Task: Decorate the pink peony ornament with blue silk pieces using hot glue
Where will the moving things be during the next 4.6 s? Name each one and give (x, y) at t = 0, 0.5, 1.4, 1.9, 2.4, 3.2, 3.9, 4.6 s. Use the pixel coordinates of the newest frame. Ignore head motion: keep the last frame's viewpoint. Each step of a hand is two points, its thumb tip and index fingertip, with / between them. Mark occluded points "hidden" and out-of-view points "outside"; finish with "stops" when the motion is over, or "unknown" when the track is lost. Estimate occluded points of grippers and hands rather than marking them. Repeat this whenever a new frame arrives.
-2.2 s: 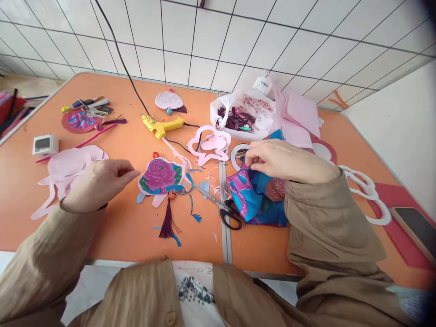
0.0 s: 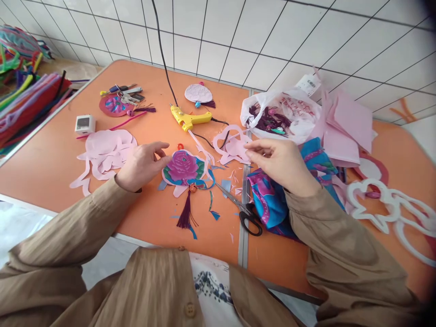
pink peony ornament with tassel: (185, 168) (186, 169) (187, 162) (190, 160) (195, 172) (200, 171) (202, 174) (207, 173)
small blue and purple silk piece: (162, 185) (162, 185) (162, 185) (162, 185) (162, 185) (170, 178) (204, 180) (210, 183)
left hand: (172, 156)/(169, 148) (178, 161)/(176, 143) (177, 155)/(177, 154) (180, 163)/(175, 156) (181, 171)/(181, 167) (165, 175)/(162, 179) (211, 166)/(198, 175) (217, 176)/(205, 175)
right hand: (247, 153)/(240, 151) (226, 195)/(218, 199) (218, 184)/(209, 178) (210, 179)/(205, 164) (208, 179)/(213, 166) (212, 183)/(212, 176) (205, 184)/(207, 183) (211, 183)/(217, 186)

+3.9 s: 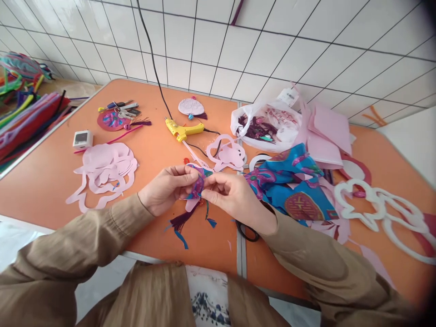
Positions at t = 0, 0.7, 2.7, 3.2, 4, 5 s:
pink peony ornament with tassel: (196, 183) (201, 182) (175, 181) (176, 173) (176, 175) (183, 173)
yellow hot glue gun: (181, 131) (181, 131) (213, 99) (234, 174) (222, 179) (226, 188)
small blue and purple silk piece: (198, 188) (204, 190) hidden hidden hidden (170, 189)
left hand: (204, 175)/(193, 183) (210, 183)/(200, 183) (165, 169)/(164, 171) (167, 161)/(167, 163) (182, 205)/(180, 217) (176, 187)/(177, 195)
right hand: (200, 192)/(202, 190) (206, 190)/(211, 193) (214, 127)/(217, 115) (231, 183)/(219, 171) (223, 182)/(220, 179) (226, 183)/(227, 187)

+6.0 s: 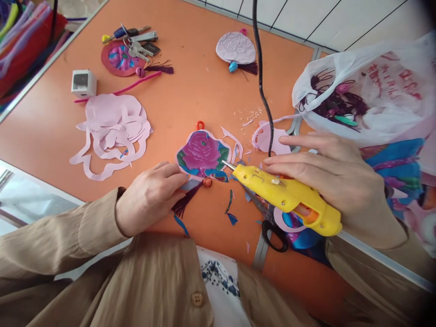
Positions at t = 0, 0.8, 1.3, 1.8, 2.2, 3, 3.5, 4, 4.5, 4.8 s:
pink peony ornament with tassel: (203, 153) (203, 153) (203, 154) (194, 154) stops
yellow hot glue gun: (285, 195) (271, 168) (245, 130) (252, 128) stops
small blue and purple silk piece: hidden (169, 173) (179, 172) (201, 175) (194, 185) (190, 177) (192, 176) stops
left hand: (186, 185)/(191, 187) (189, 176)/(185, 185) (196, 165)/(182, 178) (208, 180)/(193, 184) (199, 189)/(189, 194) (193, 180)/(183, 191) (192, 177)/(180, 189) (195, 177)/(185, 188) (189, 177)/(189, 190) (186, 183)/(188, 194)
right hand: (279, 184)/(265, 174) (275, 158)/(268, 155) (265, 125)/(250, 120) (201, 172)/(205, 178) (194, 179)/(205, 188) (205, 166)/(205, 175) stops

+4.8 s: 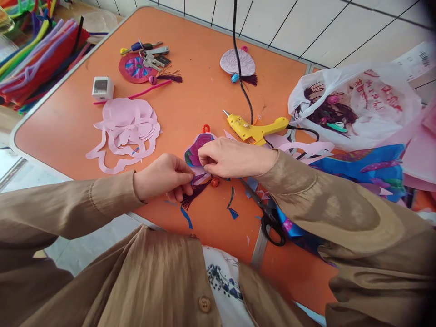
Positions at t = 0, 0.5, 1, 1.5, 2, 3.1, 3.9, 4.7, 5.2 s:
pink peony ornament with tassel: (201, 152) (202, 150) (202, 151) (202, 151) (202, 151) (201, 152) (207, 153) (211, 151) (210, 150)
left hand: (192, 179)/(194, 188) (182, 177)/(196, 180) (191, 184)/(196, 183) (192, 180)/(203, 178) (201, 182)/(199, 179) (184, 179)/(196, 180) (180, 156)/(190, 161) (194, 147)/(200, 132) (196, 145)/(202, 131)
right hand: (210, 163)/(208, 172) (209, 163)/(207, 170) (210, 163)/(208, 171) (209, 163)/(207, 170) (210, 163)/(208, 169) (213, 166)/(206, 175) (215, 170)/(209, 178) (220, 181)/(212, 183) (212, 186)/(206, 184)

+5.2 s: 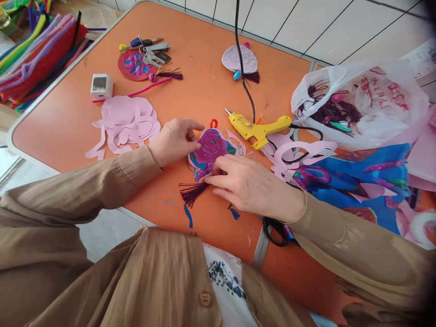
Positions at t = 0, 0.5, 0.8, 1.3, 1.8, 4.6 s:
pink peony ornament with tassel: (211, 150) (214, 144) (212, 139) (212, 143) (205, 148) (206, 146)
small blue and purple silk piece: (202, 174) (201, 168) (201, 168) (201, 168) (201, 168) (191, 169)
left hand: (197, 144)/(203, 130) (197, 138)/(203, 137) (195, 135)/(201, 134) (197, 140)/(198, 149) (188, 142)/(193, 132) (190, 162)/(190, 170)
right hand: (214, 186)/(207, 183) (240, 151)/(234, 137) (233, 144)/(231, 121) (226, 145)/(230, 145) (253, 135)/(246, 129) unknown

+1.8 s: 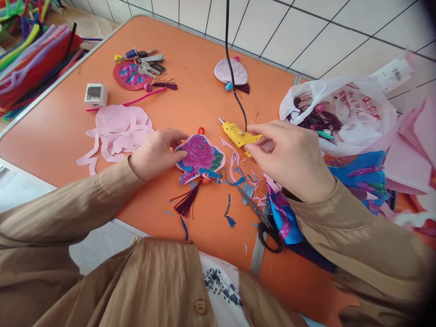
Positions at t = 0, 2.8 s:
left hand: (184, 150)/(188, 140) (186, 170)/(186, 178)

